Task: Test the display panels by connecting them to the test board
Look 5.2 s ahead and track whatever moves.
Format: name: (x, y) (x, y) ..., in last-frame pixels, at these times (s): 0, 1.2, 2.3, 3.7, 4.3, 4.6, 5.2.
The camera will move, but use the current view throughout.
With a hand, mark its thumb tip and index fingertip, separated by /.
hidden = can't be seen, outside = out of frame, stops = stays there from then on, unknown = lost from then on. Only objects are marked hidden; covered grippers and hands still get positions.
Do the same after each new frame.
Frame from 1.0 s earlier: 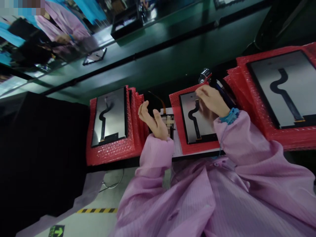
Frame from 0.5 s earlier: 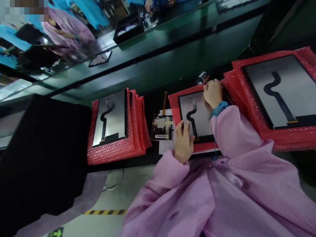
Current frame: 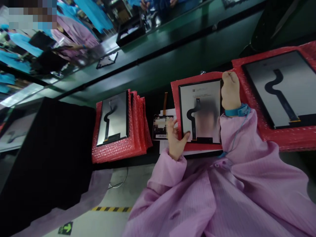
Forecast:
display panel on red bubble wrap: (200, 113) hidden (112, 121) stops
display panel on red bubble wrap: (281, 90) (281, 90) (280, 110) (195, 115) stops
right hand: (222, 71)/(222, 79) (193, 91)/(193, 93) (238, 148)/(232, 145) (186, 111)/(186, 99) (187, 117)/(185, 102) (183, 111)/(181, 94) (178, 117)/(183, 121)

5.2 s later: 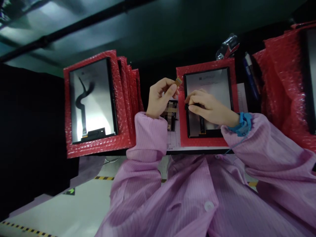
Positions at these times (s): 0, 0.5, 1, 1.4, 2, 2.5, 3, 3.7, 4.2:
orange ribbon cable of the test board: (174, 86) (182, 100) (181, 100) (181, 100) (183, 100) (183, 101) (171, 93) stops
left hand: (177, 83)/(177, 89) (185, 100)/(183, 103) (186, 100)/(182, 104) (186, 99)/(182, 104) (190, 99)/(184, 102) (190, 101)/(184, 104) (166, 113)/(165, 107) (174, 129)/(175, 120) (194, 135)/(192, 123)
right hand: (188, 106)/(193, 111) (191, 100)/(195, 104) (191, 99)/(195, 105) (191, 100)/(194, 105) (191, 101)/(193, 105) (190, 101)/(191, 105) (204, 84)/(195, 87) (241, 105)/(235, 101) (232, 123)/(235, 111)

